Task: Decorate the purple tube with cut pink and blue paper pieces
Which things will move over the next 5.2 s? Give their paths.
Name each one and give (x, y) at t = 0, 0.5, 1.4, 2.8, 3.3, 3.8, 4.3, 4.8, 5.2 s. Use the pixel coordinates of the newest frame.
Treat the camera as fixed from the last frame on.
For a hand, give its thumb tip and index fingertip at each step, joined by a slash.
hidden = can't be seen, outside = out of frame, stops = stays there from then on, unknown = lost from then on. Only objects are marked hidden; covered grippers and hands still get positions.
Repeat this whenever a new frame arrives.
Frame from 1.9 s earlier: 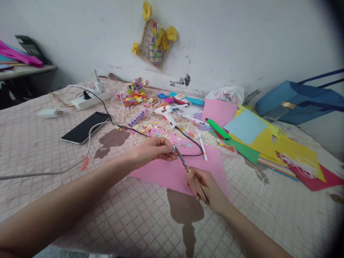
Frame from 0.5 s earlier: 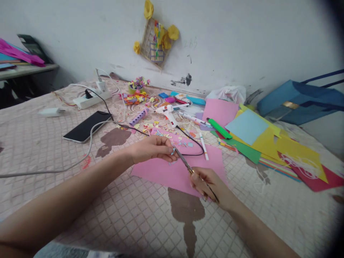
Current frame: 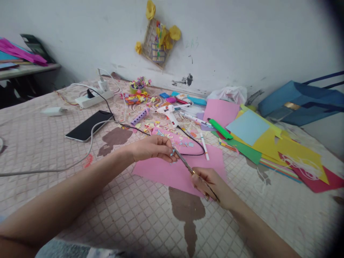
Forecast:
gold-handled scissors: (192, 172) (193, 172) (197, 161) (200, 160) (199, 160) (200, 159) (199, 161) (190, 170) (189, 169)
small light blue paper bow: (173, 152) (173, 152) (183, 157) (186, 161) (185, 165) (186, 164) (185, 157) (181, 148) (180, 148)
left hand: (174, 153)/(172, 152) (175, 153)/(172, 153) (184, 158)/(181, 160) (186, 164)/(185, 166) (185, 164)/(183, 166) (186, 163)/(183, 166) (185, 159)/(182, 162) (180, 148)/(178, 153) (180, 148)/(177, 153)
right hand: (190, 176)/(198, 187) (189, 176)/(200, 188) (187, 168)/(187, 168) (190, 165)/(189, 168) (189, 167)/(189, 169) (190, 164)/(190, 169) (196, 160)/(191, 170) (185, 172)/(189, 183) (185, 172)/(190, 183)

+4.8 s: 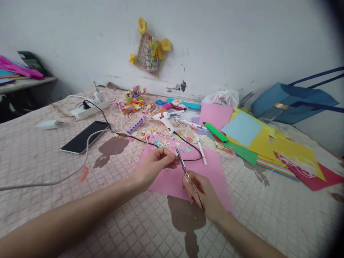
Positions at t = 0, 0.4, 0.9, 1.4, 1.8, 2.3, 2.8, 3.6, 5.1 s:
gold-handled scissors: (187, 176) (187, 176) (187, 175) (189, 174) (190, 175) (190, 175) (190, 175) (205, 157) (212, 156)
left hand: (176, 155)/(175, 160) (176, 155)/(174, 160) (176, 155)/(174, 159) (176, 154)/(173, 158) (176, 155)/(172, 159) (176, 156)/(172, 159) (177, 156)/(172, 158) (172, 155)/(169, 157) (153, 164)/(152, 165)
right hand: (182, 179)/(187, 190) (182, 179)/(188, 190) (182, 178)/(188, 189) (186, 176)/(188, 189) (187, 177)/(192, 190) (187, 177)/(192, 189) (187, 177)/(194, 190) (207, 161)/(210, 166) (211, 157)/(210, 158)

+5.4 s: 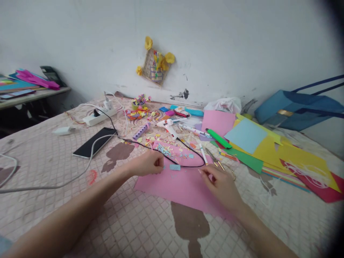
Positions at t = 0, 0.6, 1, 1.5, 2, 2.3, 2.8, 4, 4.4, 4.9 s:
purple tube with black dots: (141, 132) (141, 132) (143, 125) (145, 172) (144, 185) stops
small light blue paper bow: hidden (176, 175) (176, 175) (176, 175) (176, 175) (176, 175) (176, 175) (175, 168) (168, 171) (168, 171)
left hand: (162, 171)/(162, 171) (147, 131)/(144, 130) (143, 130)/(140, 125) (143, 169)/(144, 164) (144, 171)/(145, 166) (153, 154)/(154, 156) (153, 155)/(154, 158) (160, 162)/(162, 163) (163, 173)/(166, 174) (164, 171)/(166, 172)
right hand: (203, 171)/(201, 174) (197, 177)/(195, 180) (197, 177)/(195, 180) (195, 179)/(193, 183) (192, 179)/(191, 183) (190, 175)/(187, 176) (164, 163)/(164, 163) (178, 170)/(176, 170) (174, 175)/(170, 171) (175, 172)/(173, 170)

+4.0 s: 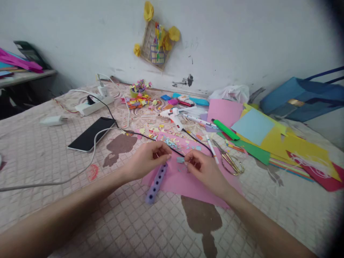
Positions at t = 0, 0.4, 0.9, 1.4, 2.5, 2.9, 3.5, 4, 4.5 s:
small light blue paper bow: (185, 162) (179, 165) (179, 166) (180, 167) (178, 166) (178, 166) (178, 167) (178, 169) (176, 173)
left hand: (170, 157)/(172, 156) (173, 168)/(176, 168) (175, 166)/(176, 167) (179, 168)/(179, 168) (180, 167)/(178, 168) (180, 168)/(179, 168) (180, 169)/(179, 169) (180, 170)/(174, 173) (177, 170)/(175, 172)
right hand: (188, 164)/(186, 165) (184, 170)/(181, 166) (187, 166)/(184, 165) (187, 167)/(184, 168) (183, 170)/(181, 169) (182, 169)/(182, 170) (182, 167)/(183, 172) (182, 169)/(182, 173) (182, 170)/(181, 173)

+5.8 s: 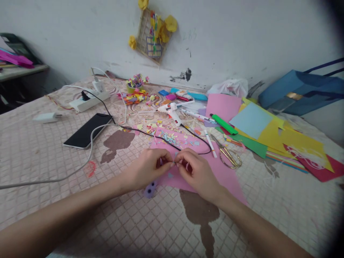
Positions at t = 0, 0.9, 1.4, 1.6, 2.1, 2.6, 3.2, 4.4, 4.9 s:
white hot glue gun: (171, 110) (171, 110) (171, 110) (171, 110) (171, 110) (171, 109) (188, 91) (194, 146) (195, 145)
small light blue paper bow: (175, 164) (176, 165) (175, 164) (174, 164) (172, 161) (149, 144) (151, 153) (153, 161) (154, 161)
left hand: (171, 164)/(172, 166) (173, 164)/(174, 165) (171, 163)/(173, 163) (170, 163)/(172, 165) (166, 160)/(169, 162) (148, 146)/(146, 148) (149, 153)/(148, 154) (146, 162)/(153, 162) (147, 162)/(153, 163)
right hand: (182, 165)/(176, 165) (177, 165)/(179, 168) (176, 166)/(179, 169) (176, 166)/(177, 168) (180, 160)/(178, 163) (173, 121)/(177, 116) (187, 103)/(190, 112) (196, 162)/(198, 160) (197, 161)/(198, 158)

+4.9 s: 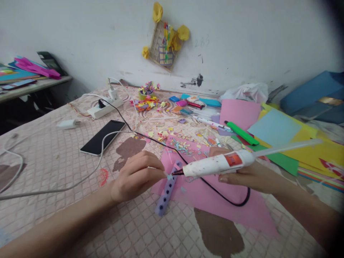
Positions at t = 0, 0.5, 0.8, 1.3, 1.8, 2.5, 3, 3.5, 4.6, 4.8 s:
white hot glue gun: (219, 164) (217, 152) (220, 149) (226, 152) (226, 152) (227, 151) (231, 150) (222, 174) (220, 171) (220, 168)
small light blue paper bow: (183, 190) (183, 190) (183, 190) (183, 190) (183, 190) (183, 190) (178, 178) (172, 166) (168, 172) (159, 185)
small light blue paper bow: (169, 177) (168, 174) (158, 183) (164, 194) (164, 193) hidden hidden (163, 195) stops
left hand: (161, 177)/(168, 179) (162, 173)/(162, 174) (158, 187)/(154, 188) (162, 197)/(160, 200) (164, 196)/(160, 199) (179, 189)/(178, 193) (185, 184)/(184, 187) (172, 169)/(171, 173) (167, 175)/(165, 178) (157, 186)/(158, 188)
right hand: (217, 179)/(218, 175) (215, 163)/(215, 163) (215, 160)/(216, 161) (219, 162)/(222, 166) (219, 163)/(221, 165) (220, 160)/(220, 162) (222, 161)/(220, 162) (215, 180)/(223, 180) (214, 178)/(221, 178) (215, 175)/(217, 175)

